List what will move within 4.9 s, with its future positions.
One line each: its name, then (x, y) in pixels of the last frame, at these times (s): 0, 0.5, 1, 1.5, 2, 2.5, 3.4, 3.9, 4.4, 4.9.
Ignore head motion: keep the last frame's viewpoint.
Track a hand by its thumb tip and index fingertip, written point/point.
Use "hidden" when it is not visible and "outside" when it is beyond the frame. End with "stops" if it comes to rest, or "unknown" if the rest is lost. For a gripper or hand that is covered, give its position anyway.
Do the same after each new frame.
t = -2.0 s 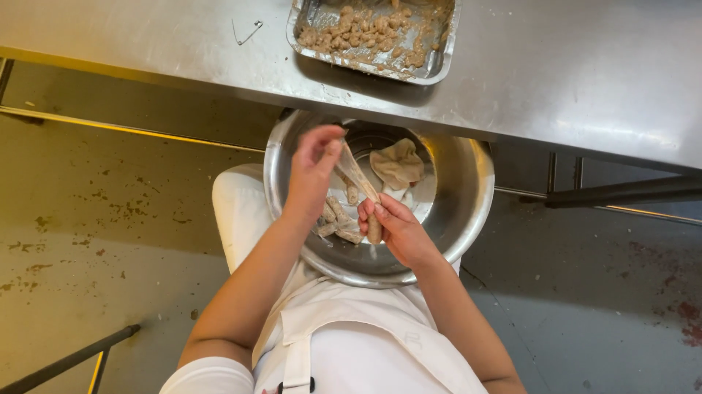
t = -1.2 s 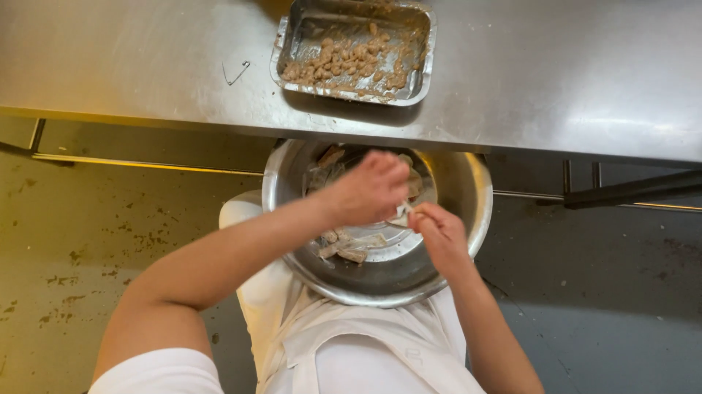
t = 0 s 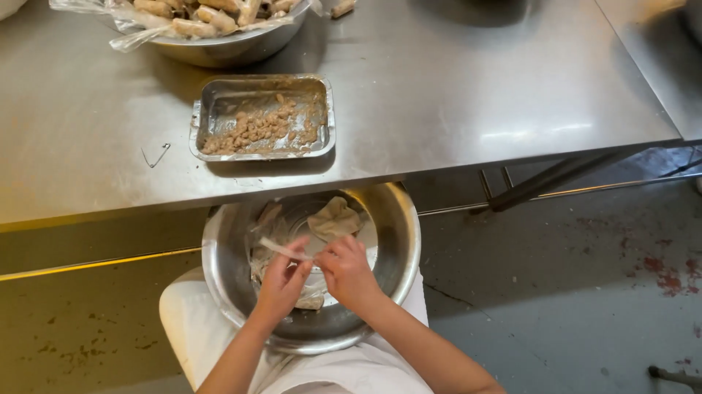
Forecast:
stained white cloth: (333, 220) (333, 220) (333, 220) (333, 220) (333, 220) (360, 250) (328, 218) stops
sausage in clear casing: (310, 260) (318, 290) (315, 278) (314, 295) (340, 288) (373, 258) (357, 254) hidden hidden hidden
sausage in clear casing: (291, 254) (291, 254) (291, 254) (291, 254) (291, 254) (291, 254) (291, 254) (295, 257) (332, 258) (319, 268)
left hand: (311, 263)/(304, 240) (309, 268)/(315, 283) (313, 275)/(316, 271) (313, 288)/(315, 281) (332, 258)/(328, 258) (354, 250)/(353, 238) (353, 261)/(360, 235) (301, 237)/(294, 235) (336, 277)/(328, 271) (316, 256)/(323, 267)
right hand: (317, 260)/(320, 264) (321, 266)/(320, 272) (322, 270)/(319, 274) (319, 287)/(319, 278) (338, 272)/(332, 274) (382, 253)/(370, 256) (376, 252)/(370, 245) (344, 285)/(336, 276) (336, 253)/(330, 257) (326, 277)/(315, 282)

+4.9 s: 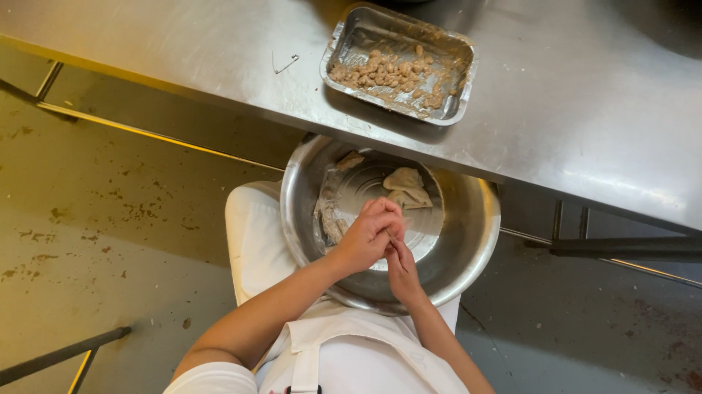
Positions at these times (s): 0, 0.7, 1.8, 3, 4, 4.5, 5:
safety pin: (284, 63) (287, 69) hidden (299, 87) stops
sausage in clear casing: (393, 238) (382, 248) (400, 222) (403, 246) (386, 248) (378, 247) (409, 260)
left hand: (400, 226)/(400, 239) (288, 90)/(279, 73) (347, 129)/(353, 127) (402, 253)/(402, 266) (380, 245)/(380, 248) (375, 249)/(378, 245) (420, 225)/(417, 223)
right hand: (389, 248)/(376, 247) (386, 252)/(375, 259) (414, 215)/(409, 214) (395, 231)/(394, 240) (387, 245)/(388, 240) (383, 250)/(386, 243) (423, 245)/(414, 242)

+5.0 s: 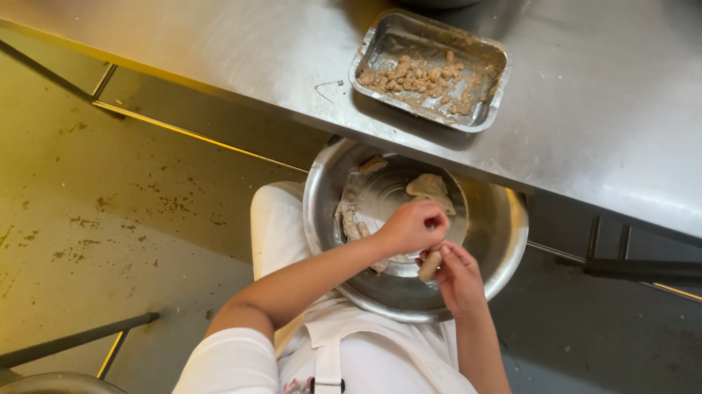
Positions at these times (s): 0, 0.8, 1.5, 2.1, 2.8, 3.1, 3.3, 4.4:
stained white cloth: (430, 192) (447, 228) (429, 207) stops
sausage in clear casing: (430, 265) (445, 242) hidden hidden hidden hidden hidden hidden
sausage in clear casing: (372, 165) (372, 165) (372, 165) (375, 171) (410, 234) (420, 230) (409, 232) (447, 238)
left hand: (442, 230)/(440, 228) (453, 231)/(454, 233) (477, 97)/(480, 49) (370, 187)/(370, 175) (414, 210)/(423, 215) (428, 223)/(437, 233) (417, 218)/(419, 234) (330, 123)/(328, 98)
right hand: (445, 251)/(436, 247) (447, 252)/(438, 257) (455, 257)/(451, 243) (403, 264)/(396, 255) (405, 243)/(404, 236) (424, 235)/(412, 224) (406, 239)/(396, 238) (442, 230)/(434, 230)

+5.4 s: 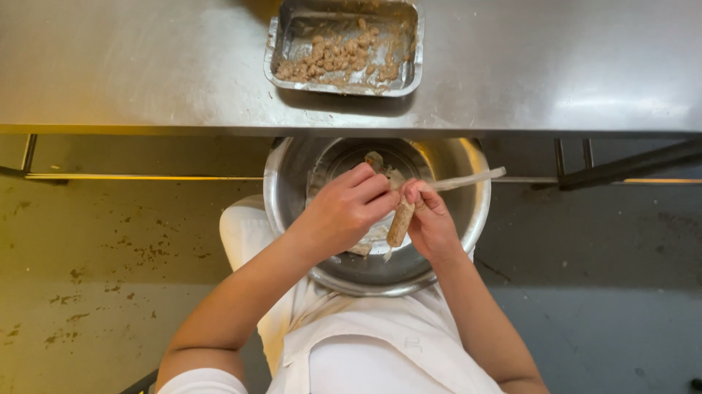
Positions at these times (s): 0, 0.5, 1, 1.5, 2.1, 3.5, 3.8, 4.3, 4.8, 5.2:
stained white cloth: (386, 172) (386, 172) (386, 172) (386, 172) (386, 172) (386, 172) (386, 172) (386, 172) (395, 185) (406, 218)
sausage in clear casing: (400, 222) (390, 230) (384, 239) (383, 227) (429, 214) (380, 229) (374, 242) (391, 232) (433, 237) (419, 232)
left hand: (394, 198)/(388, 208) (256, 87)/(261, 65) (365, 199)/(369, 203) (375, 234)/(373, 225) (342, 132)/(343, 95) (375, 225)/(375, 225) (371, 229)/(371, 229) (386, 229)/(388, 229) (401, 190)/(402, 184) (420, 204)/(423, 197)
right hand: (412, 192)/(408, 205) (391, 204)/(383, 212) (379, 222)/(368, 225) (385, 228)/(383, 234) (422, 216)/(413, 220) (383, 223)/(380, 222) (384, 229)/(385, 225) (395, 225)/(391, 220) (443, 217)/(433, 218) (427, 214)/(420, 215)

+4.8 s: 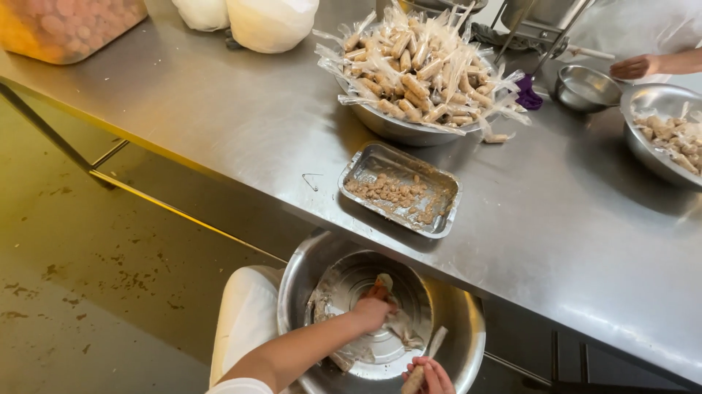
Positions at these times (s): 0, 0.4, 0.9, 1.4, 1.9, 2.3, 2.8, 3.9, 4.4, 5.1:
stained white cloth: (395, 312) (400, 343) (424, 342) (403, 308) stops
sausage in clear casing: (414, 380) (407, 363) (412, 365) (420, 346) hidden hidden hidden hidden hidden hidden
sausage in clear casing: hidden hidden hidden hidden hidden hidden (319, 298) (382, 327) (378, 322) (392, 326)
left hand: (398, 319)/(400, 314) (415, 335)/(419, 331) (420, 338)/(416, 344) (415, 353)/(426, 331) (371, 283)/(375, 278) (332, 309)/(333, 308) (319, 293)/(322, 291) (309, 201)/(306, 181) (378, 290)/(387, 293) (324, 190)/(326, 182)
right hand: (426, 365)/(417, 362) (414, 353)/(407, 353) (410, 365)/(414, 350) (432, 358)/(431, 343) (400, 365)/(397, 351) (365, 358)/(365, 345) (369, 335)/(364, 326) (381, 330)/(374, 335) (399, 308)/(394, 303) (401, 320)/(394, 327)

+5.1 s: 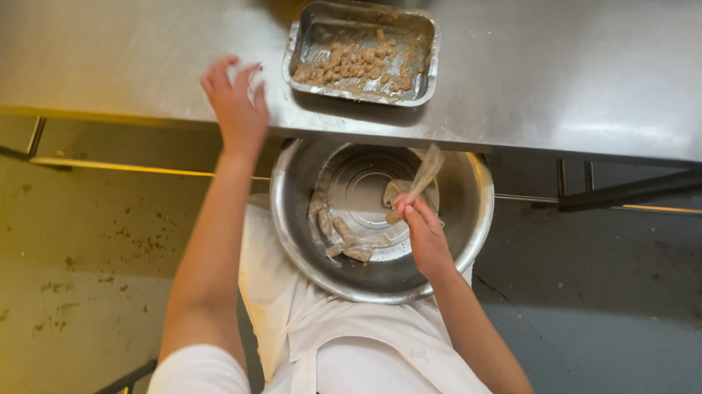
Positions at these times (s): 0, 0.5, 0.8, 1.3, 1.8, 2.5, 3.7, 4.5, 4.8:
stained white cloth: (399, 193) (399, 193) (399, 193) (399, 193) (399, 193) (424, 196) (339, 194) (339, 194) hidden
sausage in clear casing: (397, 213) (377, 213) (382, 205) (380, 217) (385, 236) (425, 237) (350, 0) hidden hidden
sausage in clear casing: (378, 241) hidden hidden hidden hidden hidden (383, 235) (380, 199) (376, 194)
left hand: (270, 85)/(268, 74) (366, 194)/(376, 208) (393, 223)/(399, 234) (385, 210)/(389, 198) (381, 227)/(380, 224) (418, 196)/(418, 192) (357, 62)/(359, 18) (384, 187)/(392, 191) (381, 186)/(387, 204)
right hand: (406, 205)/(400, 214) (380, 222)/(373, 227) (400, 204)/(395, 202) (393, 215)/(392, 210) (389, 226)/(390, 219) (432, 219)/(426, 219) (390, 243)/(387, 233) (381, 207)/(369, 205) (380, 207)/(370, 211)

